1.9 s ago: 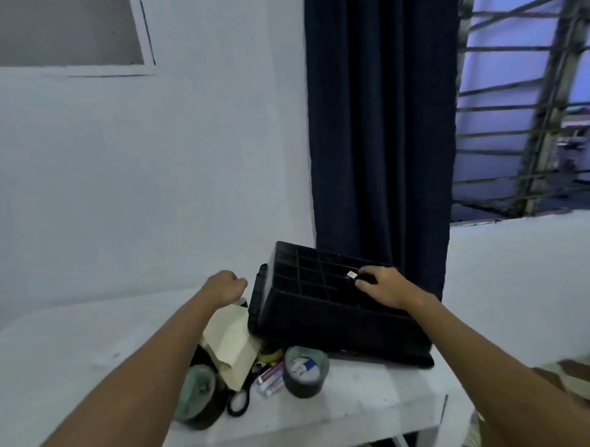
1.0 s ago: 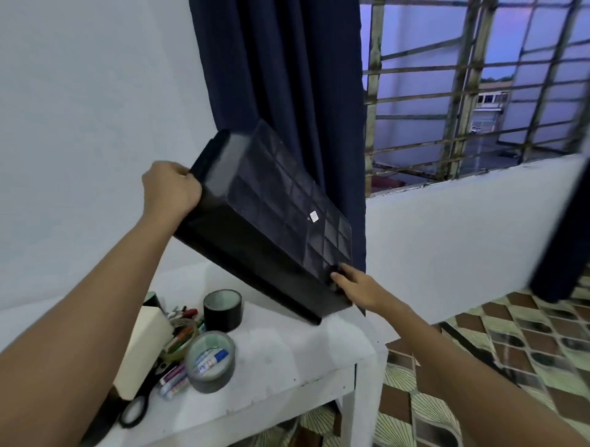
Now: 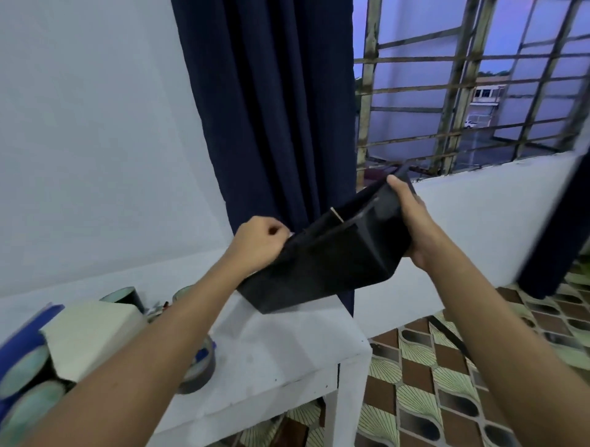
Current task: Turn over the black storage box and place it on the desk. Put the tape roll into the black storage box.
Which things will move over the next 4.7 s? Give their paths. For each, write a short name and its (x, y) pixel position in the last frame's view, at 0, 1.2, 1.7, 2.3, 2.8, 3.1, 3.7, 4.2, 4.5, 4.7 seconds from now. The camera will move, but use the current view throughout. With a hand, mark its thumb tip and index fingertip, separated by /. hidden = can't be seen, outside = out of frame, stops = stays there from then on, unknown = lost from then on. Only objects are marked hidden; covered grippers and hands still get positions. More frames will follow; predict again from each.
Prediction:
black plastic storage box: (330, 251) (286, 258) (270, 252) (271, 247) stops
black tape roll: (123, 300) (123, 300) (123, 300) (123, 300) (123, 300) (123, 300) (124, 295) (136, 231) (197, 219) (211, 223)
black tape roll: (183, 295) (183, 295) (183, 295) (183, 295) (183, 295) (183, 295) (178, 305) (167, 227) (224, 216) (231, 223)
left hand: (288, 227)/(293, 238) (214, 245)/(213, 238) (194, 250)/(189, 245) (195, 248)/(191, 250) (164, 242)/(162, 238) (91, 262)/(91, 258) (118, 303)/(102, 303) (124, 235)/(126, 235) (185, 223)/(186, 227) (201, 229)/(204, 229)
right hand: (387, 175)/(392, 193) (353, 228)/(352, 230) (324, 219)/(326, 221) (323, 217)/(327, 214) (240, 221)/(238, 220) (157, 260)/(154, 259) (166, 308)/(173, 296) (170, 221)/(181, 225) (228, 220)/(230, 219) (235, 230)/(235, 229)

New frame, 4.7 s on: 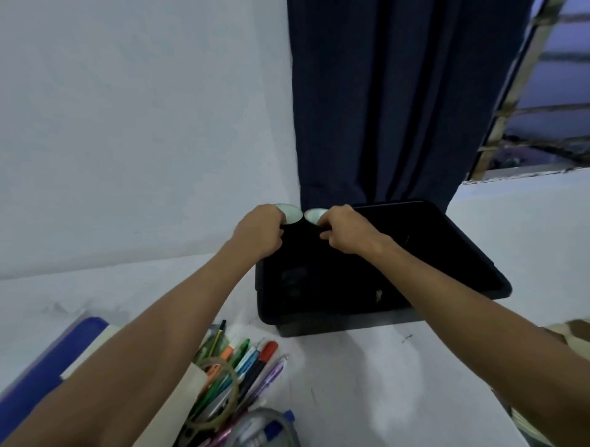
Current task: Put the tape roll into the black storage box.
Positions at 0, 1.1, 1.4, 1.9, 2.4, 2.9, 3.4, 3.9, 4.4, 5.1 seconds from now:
black tape roll: (289, 221) (292, 239) stops
black tape roll: (316, 223) (322, 237) (324, 238) stops
black tape roll: outside outside outside outside outside outside (134, 261) (295, 245) (288, 261) (296, 273)
black tape roll: (39, 446) (39, 446) (39, 446) (39, 446) outside outside (202, 220) (338, 239) (329, 259) (329, 273)
left hand: (276, 229)/(278, 227) (287, 259)/(286, 250) (245, 227)/(242, 219) outside outside outside (94, 262)/(100, 285) (267, 244)/(274, 251) (261, 252)/(271, 256) (305, 291)/(290, 288)
right hand: (322, 235)/(321, 232) (337, 247)/(334, 248) (272, 239)/(269, 234) (68, 409)/(58, 416) (61, 437)/(47, 436) (7, 405)/(5, 401) (216, 221)/(210, 220) (347, 257)/(339, 247) (347, 280)/(339, 277) (331, 287)/(329, 286)

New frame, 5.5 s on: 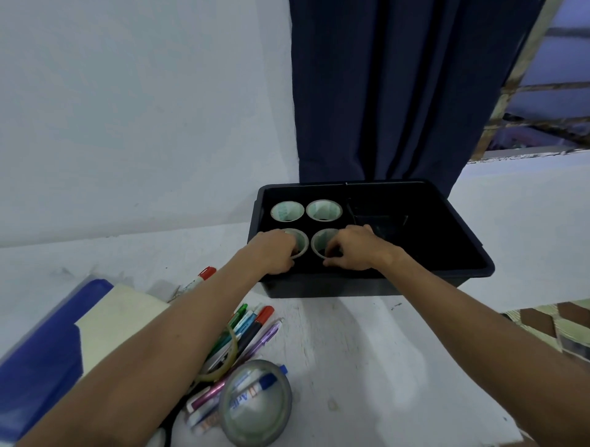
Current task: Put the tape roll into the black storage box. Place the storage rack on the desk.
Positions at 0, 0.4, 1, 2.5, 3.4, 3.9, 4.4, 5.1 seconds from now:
dark gray tape roll: (255, 403) (255, 403) (257, 398) (307, 197) (308, 200) (302, 197) (307, 199) (307, 199)
thin clear yellowish tape roll: (218, 355) (218, 355) (213, 366) (308, 237) stops
pale yellow desk organizer: (120, 332) (120, 332) (120, 332) (120, 332) (120, 332) (120, 332) (120, 332) (15, 407)
left hand: (292, 260)/(286, 256) (270, 275)/(270, 267) (230, 347)/(213, 350) (288, 241)/(298, 243) (304, 251)/(303, 237) (270, 232)/(275, 218) (137, 272)/(138, 257) (41, 338)/(46, 360)
right hand: (322, 257)/(325, 253) (301, 257)/(306, 261) (253, 375)/(245, 360) (330, 192)/(327, 198) (322, 188)/(327, 200) (301, 191)/(300, 193) (188, 274)/(181, 267) (71, 306)/(96, 328)

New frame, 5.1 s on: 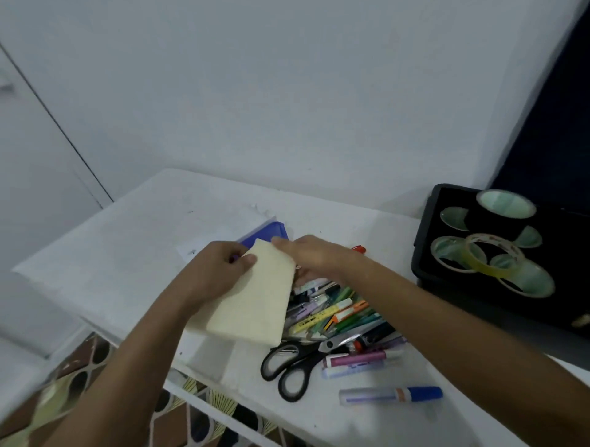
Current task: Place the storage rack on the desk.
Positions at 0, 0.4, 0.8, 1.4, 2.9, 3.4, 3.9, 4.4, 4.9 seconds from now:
pale yellow desk organizer: (251, 297) (327, 198) (370, 179) (371, 195) stops
white tiered storage rack: (217, 238) hidden hidden hidden (242, 225) (241, 188) (294, 160) (308, 165) (312, 162)
left hand: (255, 254)/(253, 271) (312, 200)/(324, 202) (341, 173)/(345, 180) (347, 202)/(357, 203) (239, 238)/(238, 198) (266, 160)/(265, 178) (281, 198)/(289, 178) (289, 187)/(299, 183) (297, 186)/(305, 187)
right hand: (273, 238)/(277, 261) (347, 171)/(344, 200) (391, 189)/(387, 200) (387, 216)/(384, 215) (276, 203)/(282, 206) (276, 213)/(272, 157) (297, 166)/(316, 152) (306, 185)/(324, 164) (321, 192)/(332, 161)

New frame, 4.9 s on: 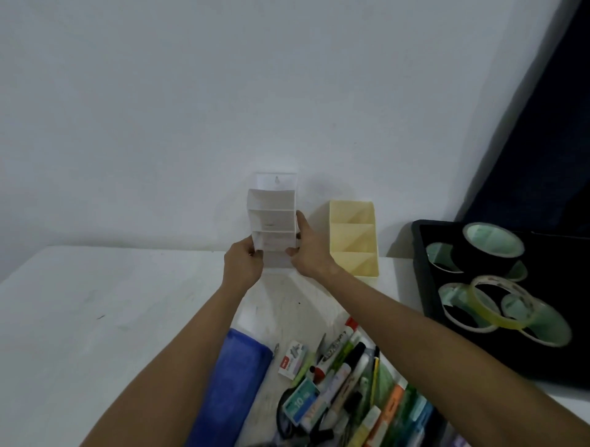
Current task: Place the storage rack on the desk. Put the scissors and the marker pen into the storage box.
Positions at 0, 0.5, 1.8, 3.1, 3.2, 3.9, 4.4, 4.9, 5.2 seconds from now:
white tiered storage rack: (274, 219) (274, 216) (289, 224) stops
large black-handled scissors: hidden hidden outside outside outside outside outside (373, 308) (423, 170)
small black-handled scissors: (285, 415) (285, 415) (285, 415) (285, 415) (285, 415) (287, 430) (320, 366) (321, 272) (363, 198)
left hand: (257, 250)/(267, 249) (264, 247)/(263, 240) (345, 350)/(331, 336) (303, 373)/(303, 364) (287, 391)/(290, 378) (281, 413)/(277, 420) (302, 352)/(302, 369) (297, 245)/(300, 254) (343, 173)/(346, 182)
right hand: (288, 251)/(292, 211) (291, 248)/(293, 221) (362, 359)/(351, 347) (359, 359)/(348, 341) (358, 366)/(359, 359) outside outside (357, 299)/(368, 276) (418, 145)/(452, 138)

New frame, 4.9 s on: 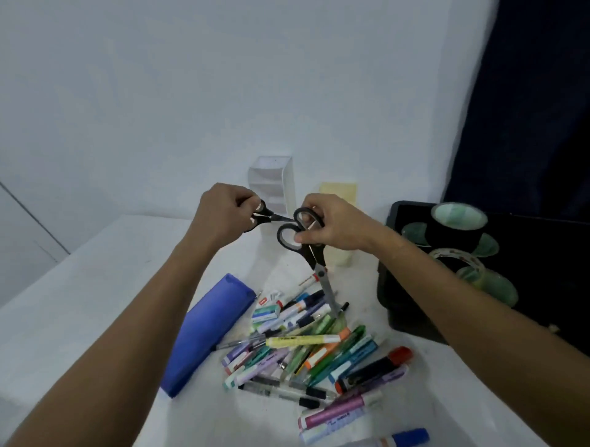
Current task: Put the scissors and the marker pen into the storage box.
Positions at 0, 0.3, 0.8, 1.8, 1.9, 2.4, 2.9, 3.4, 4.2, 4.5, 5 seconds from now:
large black-handled scissors: (312, 251) (353, 146) (344, 166) (356, 182) stops
small black-handled scissors: (265, 215) (300, 167) (328, 179) (333, 196) stops
white marker with red cap: (300, 288) (300, 288) (300, 288) (300, 288) (300, 288) (290, 299) (295, 216) (315, 198) (316, 217) stops
white marker with black cap: (293, 310) (293, 310) (293, 310) (293, 310) (293, 310) (283, 315) (326, 247) (336, 201) (324, 218) stops
left hand: (255, 198)/(260, 207) (294, 149)/(300, 157) (323, 168)/(326, 174) (301, 242)/(304, 234) (299, 262)/(300, 254) (288, 297)/(280, 304) (275, 206)/(279, 208) (314, 189)/(313, 186) (302, 225)/(302, 213) (285, 277)/(287, 267) (316, 388)/(322, 378)
right hand: (295, 239)/(307, 225) (348, 126)/(369, 118) (340, 154)/(356, 156) (333, 214)/(336, 193) (320, 232)/(319, 215) (300, 303)/(294, 297) (325, 256)/(325, 250) (337, 206)/(337, 212) (322, 232)/(325, 217) (313, 270)/(310, 259) (374, 368)/(366, 356)

